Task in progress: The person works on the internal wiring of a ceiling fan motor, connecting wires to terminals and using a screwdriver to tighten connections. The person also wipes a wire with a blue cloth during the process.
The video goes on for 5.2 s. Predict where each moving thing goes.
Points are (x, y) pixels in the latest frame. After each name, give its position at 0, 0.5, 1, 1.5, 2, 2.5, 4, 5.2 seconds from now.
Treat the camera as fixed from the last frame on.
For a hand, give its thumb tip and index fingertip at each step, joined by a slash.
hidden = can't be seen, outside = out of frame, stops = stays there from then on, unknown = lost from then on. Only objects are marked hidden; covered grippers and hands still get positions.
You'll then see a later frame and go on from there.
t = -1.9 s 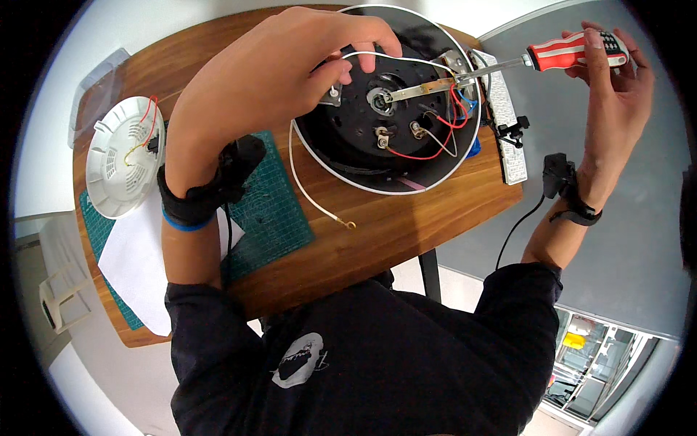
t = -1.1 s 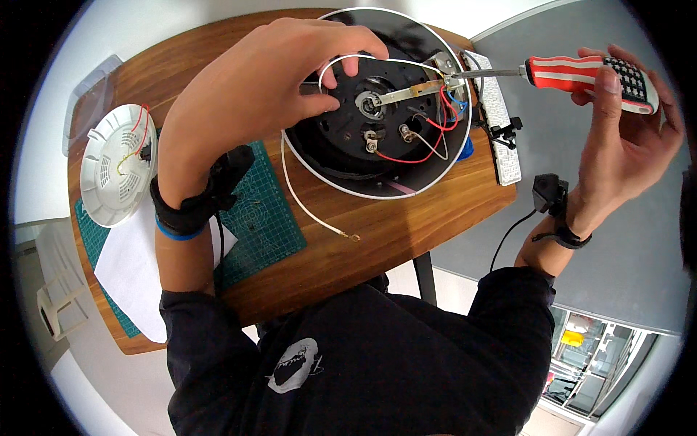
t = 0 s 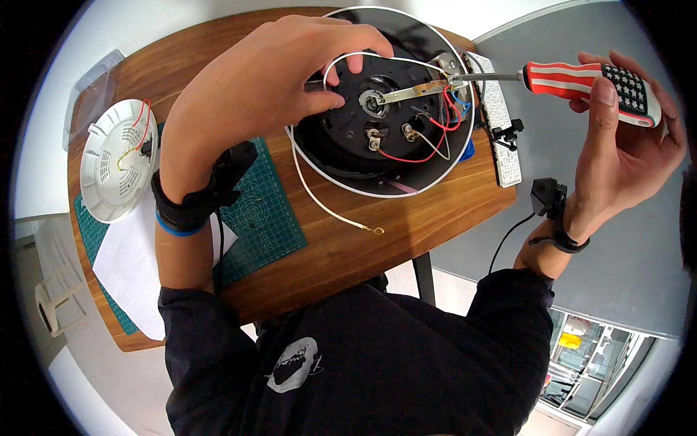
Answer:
stars-and-stripes screwdriver: (561, 81) (560, 81) (554, 67) (550, 58) (550, 58) (564, 72) (553, 53) (550, 49)
left hand: (327, 95)/(383, 49) (329, 96)/(387, 50) (328, 97)/(391, 54) (331, 93)/(391, 50) (344, 76)/(387, 45) stops
right hand: (598, 70)/(614, 57) (599, 75)/(617, 61) (596, 78)/(617, 38) stops

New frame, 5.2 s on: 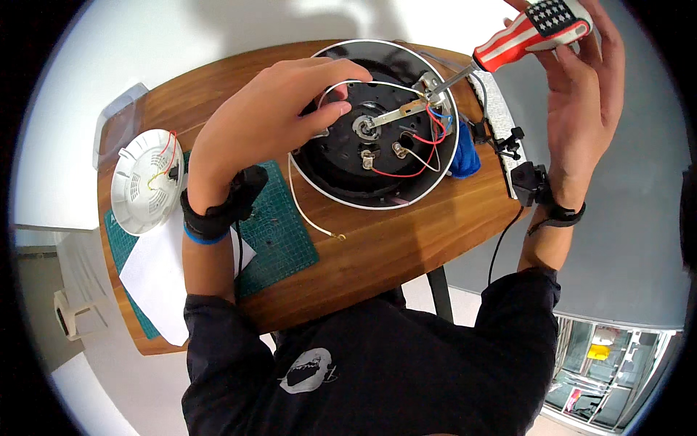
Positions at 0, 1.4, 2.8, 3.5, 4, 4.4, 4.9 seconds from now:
stars-and-stripes screwdriver: (506, 47) (505, 43) (511, 57) (524, 69) (521, 63) (508, 50) (502, 57)
left hand: (336, 106)/(369, 74) (345, 107)/(372, 75) (344, 112)/(372, 80) (389, 111)/(422, 76) (425, 101)/(415, 89) (414, 101)/(408, 87) (405, 102)/(410, 83)
right hand: (556, 30)/outside (539, 33)/outside (544, 47)/outside (568, 87)/(567, 21) (548, 37)/(543, 12) (547, 34)/(546, 13) (534, 59)/(538, 19)

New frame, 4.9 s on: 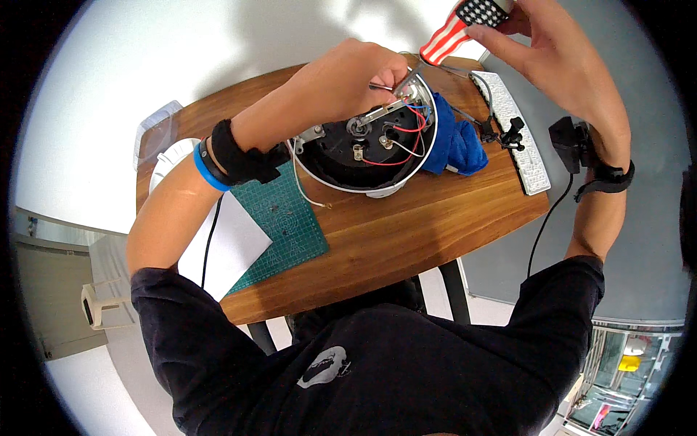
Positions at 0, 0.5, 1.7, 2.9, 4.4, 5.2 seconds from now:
stars-and-stripes screwdriver: (444, 40) (473, 23) (455, 79) (461, 117) (427, 137) (437, 133)
metal plate with two white wires: (310, 133) (310, 133) (308, 132) (309, 132) (322, 151) (322, 149)
small silver screw: hidden hidden (373, 58) (366, 64) (283, 96) (266, 164)
left hand: (391, 101)/(394, 84) (395, 92)/(391, 81) (371, 63)/(373, 53) (360, 73)/(358, 60) (277, 104)/(272, 97) (263, 193)/(266, 189)
right hand: (474, 34)/outside (505, 19)/outside (489, 83)/(486, 50) (427, 52)/(431, 48) (386, 85)/(387, 77) (400, 80)/(402, 75)

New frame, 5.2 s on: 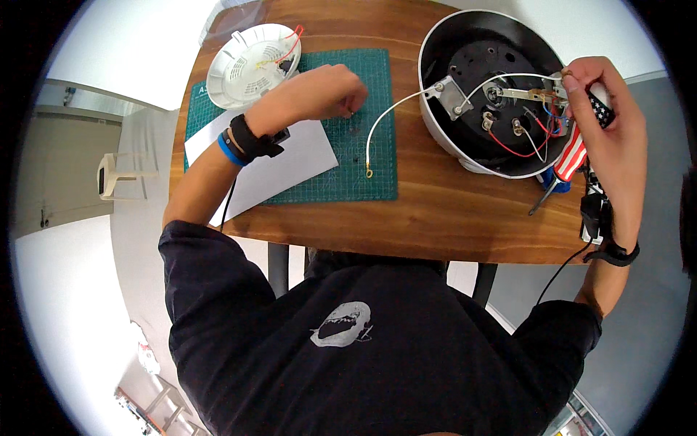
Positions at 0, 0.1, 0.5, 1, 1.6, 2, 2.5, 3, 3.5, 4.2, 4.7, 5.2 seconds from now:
stars-and-stripes screwdriver: (573, 153) (573, 153) (575, 154) (592, 160) (598, 155) (599, 156) (589, 163) (593, 158) (616, 151) (624, 146) (615, 141) (616, 142)
metal plate with two white wires: (451, 97) (451, 98) (450, 98) (470, 90) (492, 94) (493, 83) (350, 2) (310, 54) (314, 86) (330, 79) (347, 73) (347, 73)
small silver screw: (371, 82) (365, 88) (346, 108) (346, 108) (346, 108) (346, 108) (346, 108) (346, 108) (346, 108) hidden hidden hidden
left hand: (343, 111)/(348, 108) (343, 111)/(348, 107) (345, 87)/(349, 82) (424, 65)/(452, 43) (468, 87)/(493, 72) (478, 82)/(494, 66) (328, 12)/outside (314, 54)/(312, 48) (319, 92)/(316, 85) (455, 103)/(468, 88) (506, 121)/(517, 113) (509, 130)/(514, 118)
right hand: (565, 81)/(566, 77) (566, 79)/(567, 75) (571, 83)/(572, 79) (606, 84)/(602, 79) (619, 88)/(613, 75) (620, 87)/(612, 77) (601, 89)/(597, 74) (617, 101)/(613, 85) (654, 125)/(660, 109) (666, 139)/(675, 143) (656, 130)/(665, 132) (656, 128)/(665, 126)

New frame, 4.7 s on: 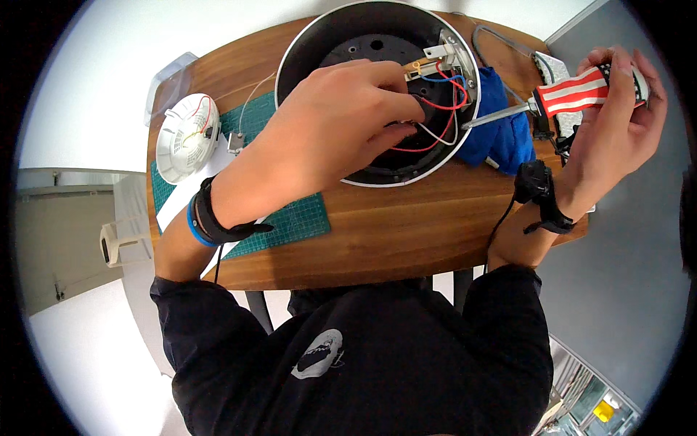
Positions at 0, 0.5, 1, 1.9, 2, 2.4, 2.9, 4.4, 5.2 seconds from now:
stars-and-stripes screwdriver: (566, 97) (568, 99) (565, 101) (562, 98) (563, 97) (560, 97) (607, 109) (497, 85) (497, 92)
small metal nut: hidden hidden hidden hidden hidden hidden (420, 81) (442, 75) (441, 81)
blue wire with ring terminal: (437, 81) (437, 81) (437, 81) (437, 81) (437, 81) (437, 81) (441, 89) (453, 99) (446, 96)
left hand: (403, 129)/(414, 115) (409, 139)/(410, 123) (399, 144)/(410, 135) (386, 155)/(389, 145) (386, 151)/(391, 143) (388, 137)/(391, 110) (412, 93)/(417, 68) (416, 79)/(420, 72) (421, 83)/(424, 73)
right hand: (616, 62)/(629, 60) (615, 59)/(627, 53) (615, 63)/(627, 52) (609, 47)/(620, 38) (606, 37)/(619, 31) (611, 53)/(619, 40) unknown

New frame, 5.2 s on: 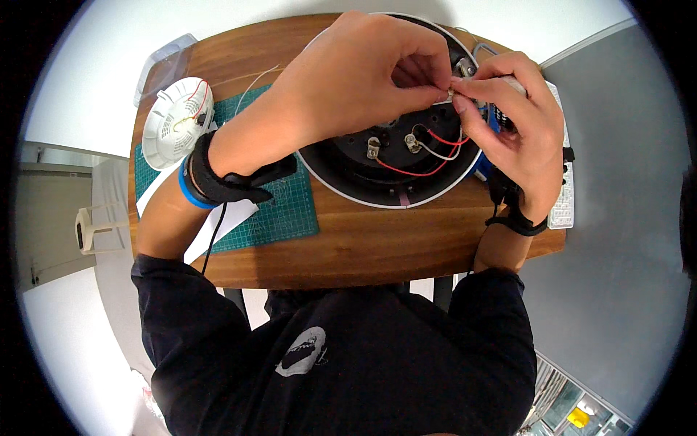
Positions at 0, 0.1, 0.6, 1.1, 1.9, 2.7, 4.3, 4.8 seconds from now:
stars-and-stripes screwdriver: (503, 111) (503, 112) (500, 115) (502, 120) (536, 170) (260, 209) (237, 201) (237, 201)
small metal nut: (450, 94) (444, 91) hidden hidden hidden (270, 175) stops
blue cloth: (486, 158) (486, 158) (486, 158) (486, 158) (486, 158) (486, 158) (602, 170) (502, 216)
left hand: (433, 94)/(438, 85) (432, 94)/(435, 85) (245, 120)/(251, 109) (260, 150)/(264, 148) (262, 161)/(268, 156) (273, 270)/(294, 249) (244, 141)/(239, 121) (224, 133)/(223, 121)
right hand: (462, 99)/(460, 81) (464, 100)/(460, 81) (472, 97)/(467, 79) (472, 99)/(467, 80) (515, 131)/(509, 111) (291, 303)/(274, 295) (614, 202)/(646, 238) (489, 299)/(555, 347)

